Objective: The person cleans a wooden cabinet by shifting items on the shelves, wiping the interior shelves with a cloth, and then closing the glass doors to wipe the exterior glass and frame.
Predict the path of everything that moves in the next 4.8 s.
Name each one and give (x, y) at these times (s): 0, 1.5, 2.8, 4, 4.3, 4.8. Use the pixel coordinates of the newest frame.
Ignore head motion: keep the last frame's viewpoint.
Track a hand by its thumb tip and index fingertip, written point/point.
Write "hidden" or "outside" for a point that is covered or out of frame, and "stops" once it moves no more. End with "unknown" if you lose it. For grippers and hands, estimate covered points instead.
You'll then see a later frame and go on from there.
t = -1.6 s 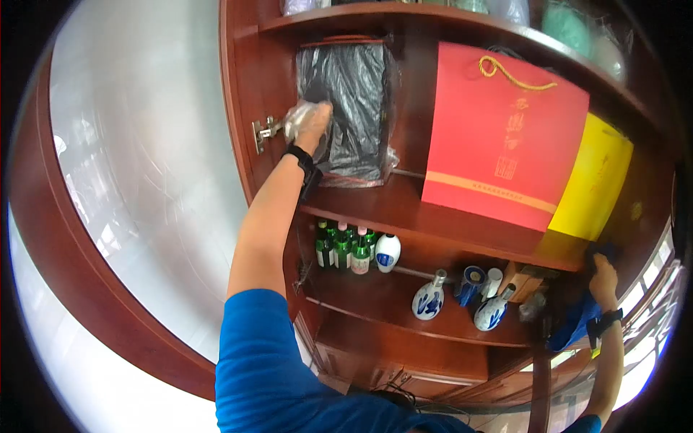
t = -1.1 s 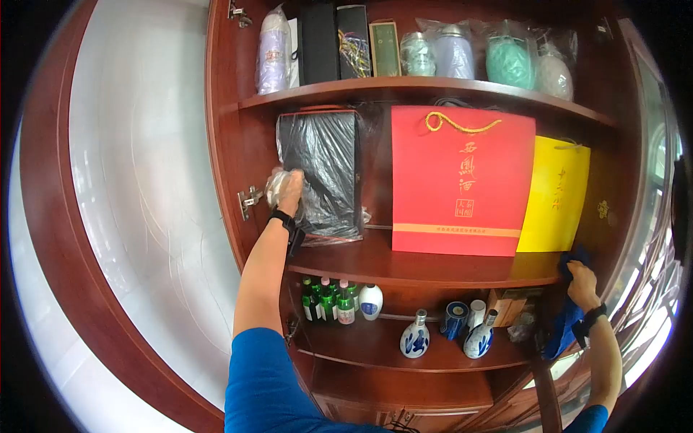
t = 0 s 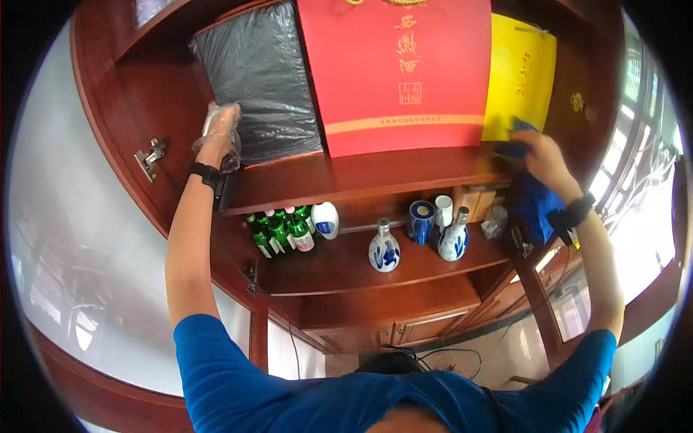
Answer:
blue cleaning cloth: (531, 189) (255, 204) (177, 138) (212, 195) (204, 187) (198, 196)
left hand: (236, 109)/(216, 102) (236, 234)/(209, 212) (242, 243)/(207, 212) (255, 256)/(247, 234) (247, 248)/(241, 241) (257, 250)/(255, 251)
right hand: (531, 151)/(515, 134) (217, 171)/(222, 166) (148, 90)/(144, 71) (200, 164)/(206, 159) (187, 146)/(181, 129) (164, 146)/(150, 143)

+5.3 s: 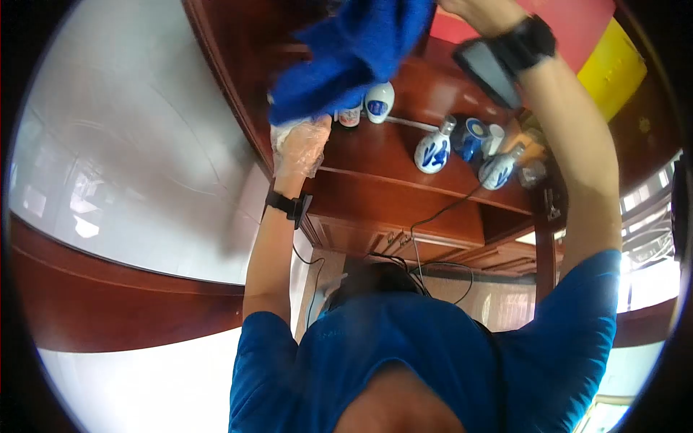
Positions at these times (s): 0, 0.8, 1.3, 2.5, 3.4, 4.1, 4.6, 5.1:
blue cleaning cloth: (349, 52) (537, 242) (565, 136) (553, 110) (556, 146) (555, 140) (555, 137) (553, 136)
blue-and-white porcelain bottle: (433, 150) (439, 153) (424, 138) outside outside outside outside hidden
blue-and-white porcelain bottle: (497, 170) (497, 170) (497, 170) (497, 170) (497, 170) (491, 173) (485, 177) (411, 25)
left hand: (325, 113)/(317, 113) (463, 135)/(448, 131) (433, 106)/(423, 91) outside (527, 165)/(519, 152) unknown
right hand: outside (550, 215)/(539, 195) (592, 100)/(586, 74) (550, 98)/(548, 85) (552, 108)/(545, 92) unknown

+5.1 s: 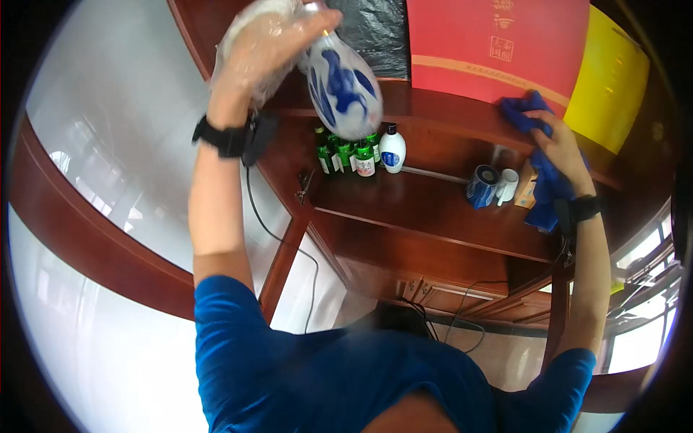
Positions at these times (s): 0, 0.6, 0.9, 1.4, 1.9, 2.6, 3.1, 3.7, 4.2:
blue cleaning cloth: (544, 168) (549, 175) (548, 186) (515, 244) (445, 215) (425, 200) (412, 205) (355, 201) (375, 209)
blue-and-white porcelain bottle: (342, 84) (298, 58) (298, 58) (312, 77) stops
left hand: (343, 16)/(335, 10) (292, 13)/(285, 7) (301, 14)/(293, 15) (382, 112)/(384, 101) (361, 224)/(362, 218) (372, 223)/(375, 217) (361, 224)/(360, 218) (334, 251)/(332, 245) (343, 243)/(341, 239)
right hand: (536, 129)/(529, 112) (533, 127)/(527, 110) (533, 131)/(529, 119) (543, 211)/(543, 201) (440, 194)/(445, 183) (416, 174)/(416, 163) (390, 193)/(391, 178) (322, 197)/(319, 184) (344, 214)/(328, 204)

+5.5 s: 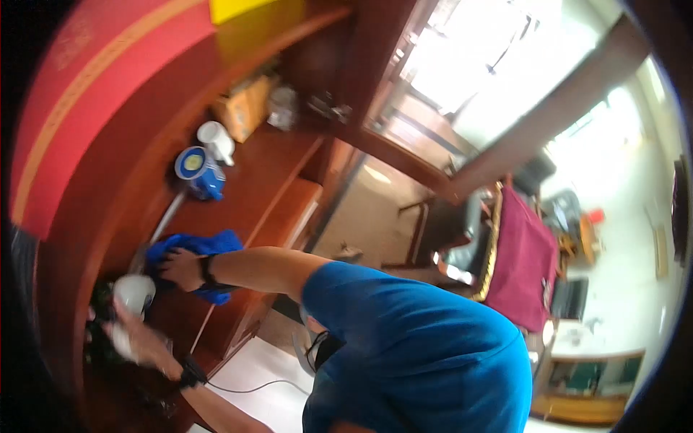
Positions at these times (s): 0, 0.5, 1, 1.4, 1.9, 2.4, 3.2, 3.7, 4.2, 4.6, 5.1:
blue cleaning cloth: (197, 260) (205, 261) (249, 232) (255, 226) (254, 224) (249, 231) (250, 217) (220, 203) (213, 240) (257, 188) (260, 182)
white bottle with blue label: (133, 294) (154, 340) (133, 291) (126, 284) (122, 272) stops
blue patterned mug: (200, 172) (200, 172) (200, 172) (200, 172) (200, 172) (200, 172) (194, 184) (188, 304) (175, 299) (147, 245) (147, 246)
left hand: (125, 313)/(114, 300) (144, 354)/(119, 357) (115, 283)/(114, 296) (103, 265)/(104, 275) (106, 262)/(112, 265) (97, 253)/(104, 274) (194, 200)/(193, 204) (201, 327)/(210, 333) (187, 322)/(198, 329) (157, 260)/(164, 265) (156, 258)/(153, 259)
right hand: (179, 282)/(162, 275) (177, 298)/(163, 300) (252, 256)/(231, 251) (253, 250)/(233, 245) (246, 241)/(237, 242) (256, 246)/(229, 242) (247, 231)/(226, 224) (184, 205)/(180, 181) (184, 277)/(163, 268) (247, 194)/(228, 185) (252, 189)/(234, 179)

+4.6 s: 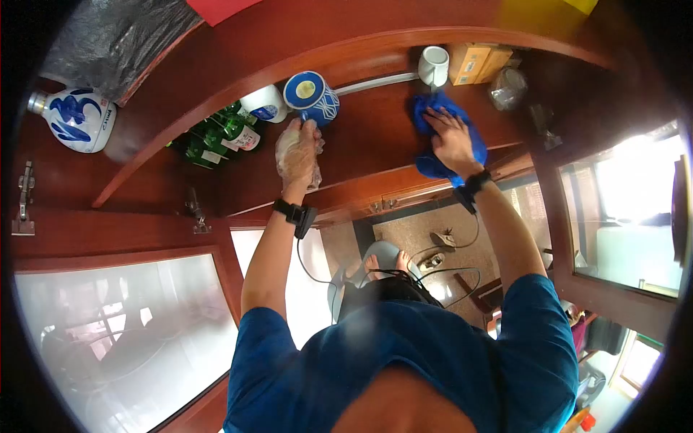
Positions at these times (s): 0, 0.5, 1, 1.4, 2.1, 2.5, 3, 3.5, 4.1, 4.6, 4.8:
blue cleaning cloth: (446, 135) (452, 133) (462, 137) (447, 123) (407, 124) (433, 144) (465, 137) (473, 153) (480, 142) (497, 125) (501, 134)
white mug: (434, 66) (434, 66) (437, 67) (405, 85) (331, 167) (351, 95) (345, 83) stops
plastic-wrapped glass mug: (507, 88) (507, 88) (507, 88) (507, 88) (507, 88) (507, 88) (507, 88) (507, 88) (478, 94) (402, 142) (406, 142)
left hand: (313, 118)/(316, 127) (312, 115)/(307, 113) (448, 80)/(433, 76) (417, 101)/(416, 108) (343, 188)/(345, 187) (363, 110)/(365, 119) (358, 93)/(357, 97) (505, 107)/(490, 86) (484, 103)/(477, 102) (401, 152)/(394, 160) (403, 155)/(394, 164)
right hand: (434, 133)/(423, 111) (441, 132)/(433, 112) (441, 138)/(437, 115) (432, 107)/(437, 83) (349, 109)/(343, 90) (417, 142)/(404, 120) (454, 136)/(448, 113) (448, 140)/(447, 119) (462, 116)/(458, 99) (503, 99)/(508, 88) (515, 121)/(518, 110)

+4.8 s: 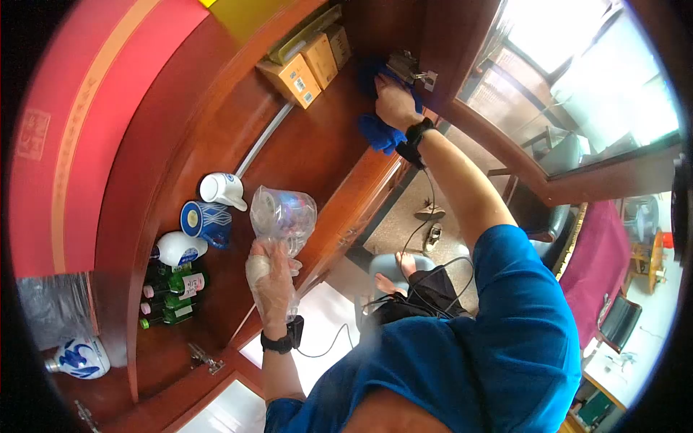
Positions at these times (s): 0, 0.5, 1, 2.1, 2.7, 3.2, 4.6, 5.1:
blue cleaning cloth: (379, 114) (419, 159) (408, 132) (384, 211) (397, 116) (412, 127) (528, 253) hidden
plastic-wrapped glass mug: (284, 216) (270, 225) (280, 216) (243, 162) stops
wood-framed glass cabinet door: (568, 81) (568, 81) (568, 81) (568, 81) (568, 81) (587, 91) hidden hidden
left hand: (281, 239)/(283, 248) (270, 248)/(273, 253) (278, 238)/(282, 243) (336, 206)/(339, 205) (398, 70)/(380, 66) (412, 79)/(401, 73) (578, 203)/(569, 190) unknown
right hand: (381, 91)/(377, 78) (399, 89)/(386, 71) (396, 95)/(395, 91) (414, 192)/(386, 162) (528, 222)/(526, 208) (567, 197)/(588, 181) (628, 247)/(634, 219) (654, 226)/(635, 195)

